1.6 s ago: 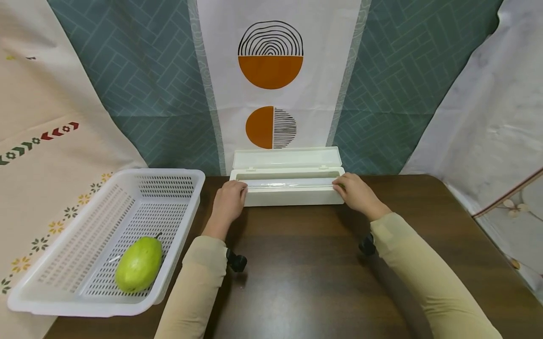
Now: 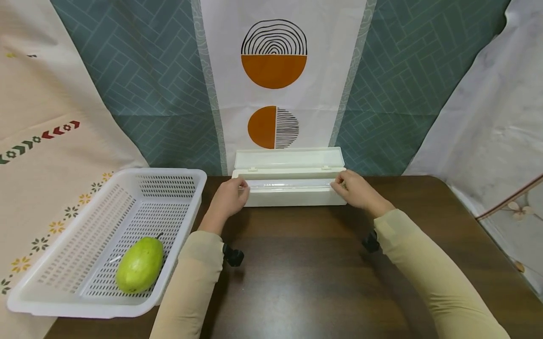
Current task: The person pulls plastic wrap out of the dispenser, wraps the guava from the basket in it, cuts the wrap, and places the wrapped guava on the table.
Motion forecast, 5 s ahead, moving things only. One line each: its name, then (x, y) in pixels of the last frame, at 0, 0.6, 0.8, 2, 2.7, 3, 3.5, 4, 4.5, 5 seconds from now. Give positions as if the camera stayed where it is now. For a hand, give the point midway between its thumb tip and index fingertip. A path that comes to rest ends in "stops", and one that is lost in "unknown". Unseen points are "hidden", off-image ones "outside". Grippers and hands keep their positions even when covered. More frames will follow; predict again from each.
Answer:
left hand: (245, 188) (243, 186) (242, 185) (242, 182) (241, 179) stops
right hand: (333, 186) (336, 184) (336, 183) (339, 180) (341, 179) stops

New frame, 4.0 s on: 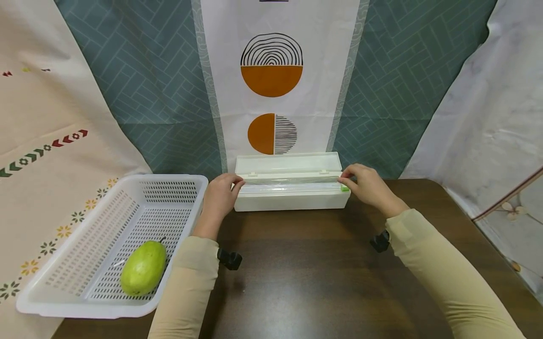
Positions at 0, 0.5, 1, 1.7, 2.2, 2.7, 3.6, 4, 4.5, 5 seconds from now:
right hand: (339, 181) (339, 179) (340, 180) (340, 176) (340, 176) (341, 176) (342, 174) (342, 173) stops

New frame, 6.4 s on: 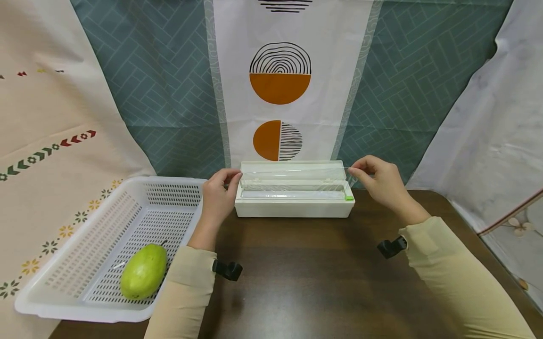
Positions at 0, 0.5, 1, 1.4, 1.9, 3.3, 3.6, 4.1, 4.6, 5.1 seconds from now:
left hand: (238, 174) (237, 173) (237, 172) (236, 171) (237, 170) (235, 168) (235, 167) (234, 166) stops
right hand: (350, 171) (352, 170) (353, 169) (354, 167) (357, 165) (360, 163) (360, 162) (362, 161) stops

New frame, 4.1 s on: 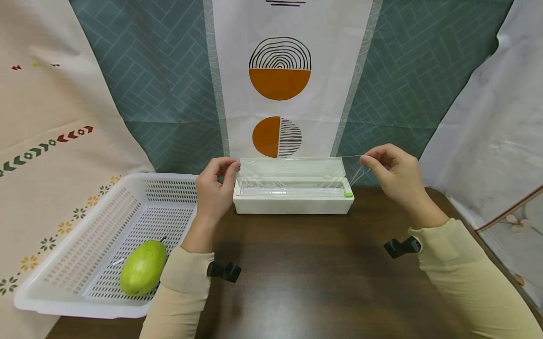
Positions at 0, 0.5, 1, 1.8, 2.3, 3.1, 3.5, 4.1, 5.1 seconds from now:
clear plastic wrap: (296, 173) (296, 172) (296, 172) (298, 172) (299, 172) (299, 172) (299, 173) (300, 176) (300, 200)
left hand: (234, 162) (234, 160) (233, 159) (233, 158) (231, 157) (228, 158) (227, 159) (227, 165) (235, 197)
right hand: (362, 158) (364, 158) (365, 156) (368, 156) (370, 155) (375, 156) (376, 157) (380, 163) (376, 198)

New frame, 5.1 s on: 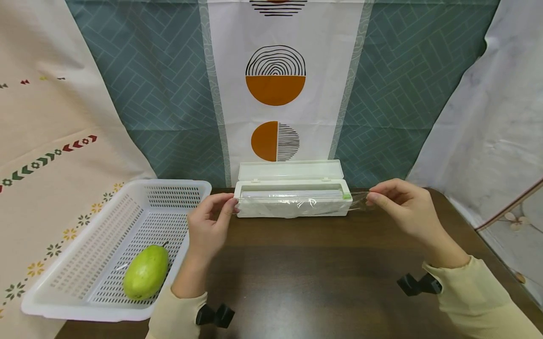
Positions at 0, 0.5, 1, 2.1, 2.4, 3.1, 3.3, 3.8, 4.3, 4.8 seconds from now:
clear plastic wrap: (296, 202) (294, 216) (295, 229) (295, 242) (295, 244) (295, 250) stops
left hand: (232, 200) (236, 220) (240, 234) (249, 270) (247, 280) (247, 290) (248, 290) (248, 273) (237, 255) (225, 248)
right hand: (370, 197) (365, 218) (359, 241) (357, 280) (357, 288) (356, 296) stops

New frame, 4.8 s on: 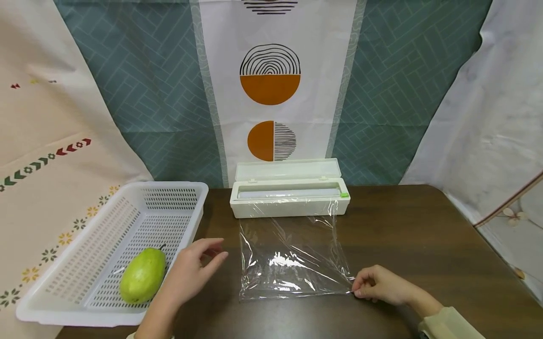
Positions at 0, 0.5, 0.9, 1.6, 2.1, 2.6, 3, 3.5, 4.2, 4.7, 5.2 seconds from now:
green guava: (143, 276) (143, 276) (143, 276) (143, 276) (143, 276) (143, 276) (143, 276) (143, 277) (142, 275) (141, 265) (143, 257)
left hand: (222, 249) (210, 246) (197, 245) (174, 243) (154, 244) (138, 249) (139, 257) (141, 263) (140, 266) (135, 258) (138, 251)

